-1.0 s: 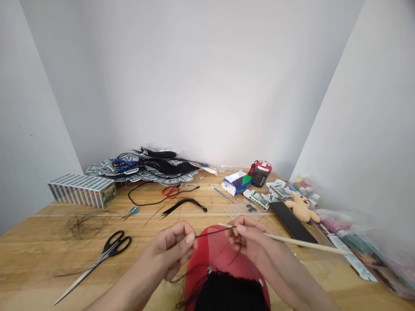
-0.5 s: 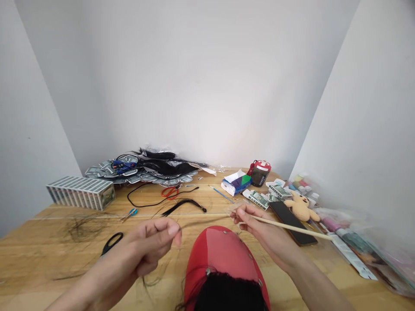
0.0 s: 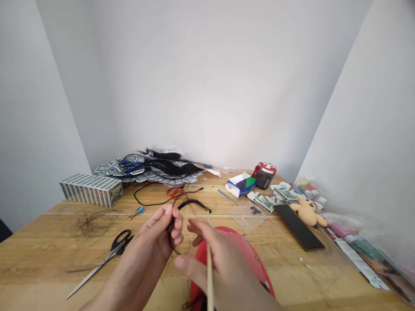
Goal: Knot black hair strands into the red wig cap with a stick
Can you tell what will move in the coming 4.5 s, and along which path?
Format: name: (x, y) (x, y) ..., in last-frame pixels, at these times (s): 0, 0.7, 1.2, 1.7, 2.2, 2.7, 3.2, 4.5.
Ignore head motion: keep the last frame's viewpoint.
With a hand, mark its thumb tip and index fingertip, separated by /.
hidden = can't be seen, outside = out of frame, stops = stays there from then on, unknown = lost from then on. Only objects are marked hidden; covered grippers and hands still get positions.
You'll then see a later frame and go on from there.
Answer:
wooden hook stick: (210, 281) (250, 285) (286, 292) (309, 270) (248, 295) (282, 297) (261, 310) outside
thin lock of black hair strands: (172, 221) (179, 232) (116, 190) (60, 179) (211, 253) (209, 269) (216, 280) (209, 271)
left hand: (179, 206)/(179, 215) (150, 199)/(148, 201) (110, 175)/(115, 176) (69, 162)/(67, 172) (219, 254)/(214, 280) (211, 271)/(204, 305) (219, 280)/(222, 288) (209, 260)/(211, 264)
right hand: (176, 261)/(183, 230) (212, 251)/(207, 279) (239, 247)/(246, 283) (281, 222)/(288, 245) (213, 264)/(223, 281) (246, 241)/(241, 247) (221, 274)/(237, 308) (206, 269)/(203, 291)

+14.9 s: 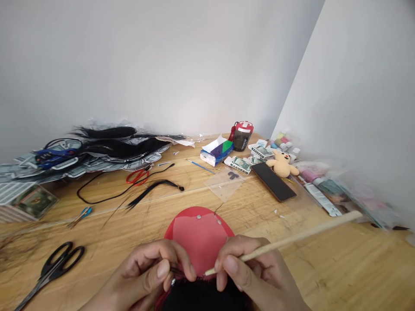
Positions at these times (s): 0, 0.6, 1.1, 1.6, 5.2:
wooden hook stick: (284, 242) (282, 244) (273, 234) (275, 233) (339, 284)
left hand: (168, 264)/(179, 281) (174, 260)/(184, 282) (173, 264)/(186, 288) (178, 269)/(179, 295) unknown
right hand: (222, 255)/(215, 285) (222, 262)/(212, 291) (219, 256)/(220, 289) (220, 258)/(227, 294) (256, 262)/(248, 256)

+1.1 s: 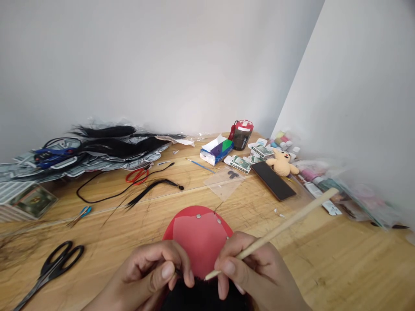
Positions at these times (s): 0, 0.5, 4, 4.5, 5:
wooden hook stick: (272, 233) (275, 232) (339, 284) outside (195, 291)
thin lock of black hair strands: (180, 274) (181, 278) hidden hidden (168, 256)
left hand: (172, 263)/(185, 287) (177, 268)/(178, 294) unknown
right hand: (218, 256)/(219, 288) (219, 257)/(226, 293) (255, 261)/(247, 255) outside/(155, 307) unknown

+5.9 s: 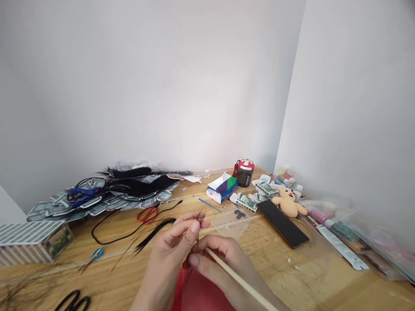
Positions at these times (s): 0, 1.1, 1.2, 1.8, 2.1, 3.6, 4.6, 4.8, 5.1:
wooden hook stick: (243, 283) (301, 235) (304, 236) (244, 273) (247, 284) (229, 271) (239, 270) (247, 267) (243, 271)
thin lock of black hair strands: (196, 237) (208, 216) (210, 223) (201, 239) (201, 247) (202, 237) (207, 230) (209, 226) (214, 234)
left hand: (201, 219)/(205, 221) (188, 219)/(183, 234) (192, 230)/(190, 244) (194, 238)/(184, 260) (196, 238)/(191, 257) (207, 225)/(214, 236) (208, 232)/(205, 237) (191, 221)/(190, 223) (209, 243)/(216, 235)
right hand: (188, 258)/(186, 262) (240, 205)/(239, 220) (243, 203)/(242, 217) (215, 239)/(208, 217) (207, 250)/(206, 262) (204, 244)/(207, 234) (220, 233)/(216, 241) (226, 228)/(223, 236) (222, 233)/(219, 244)

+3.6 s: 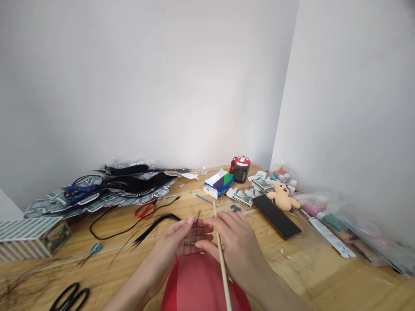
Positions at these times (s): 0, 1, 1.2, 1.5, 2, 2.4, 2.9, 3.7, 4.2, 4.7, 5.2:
wooden hook stick: (222, 259) (231, 258) (239, 255) (235, 259) (248, 256) (258, 251) (261, 232) (224, 269) (244, 261) (243, 264) (237, 267)
thin lock of black hair strands: (196, 228) (202, 222) (203, 219) (208, 225) (207, 228) (205, 223) (162, 203) (204, 232) (207, 233) (208, 237) (198, 228)
left hand: (201, 216)/(208, 227) (202, 223)/(200, 229) (186, 214)/(185, 216) (203, 234)/(210, 227) (196, 236)/(187, 259) (189, 232)/(172, 253) (150, 197)/(145, 216) (204, 225)/(204, 244) (203, 232)/(202, 254) (202, 233)/(206, 237) (190, 218)/(190, 239)
right hand: (199, 235)/(202, 226) (214, 225)/(211, 233) (220, 220)/(217, 228) (216, 225)/(213, 235) (225, 211)/(226, 222) (232, 208)/(232, 216) (245, 199)/(244, 209) (211, 234)/(208, 247) (212, 234)/(212, 225) (214, 234)/(216, 244) (207, 234)/(206, 242)

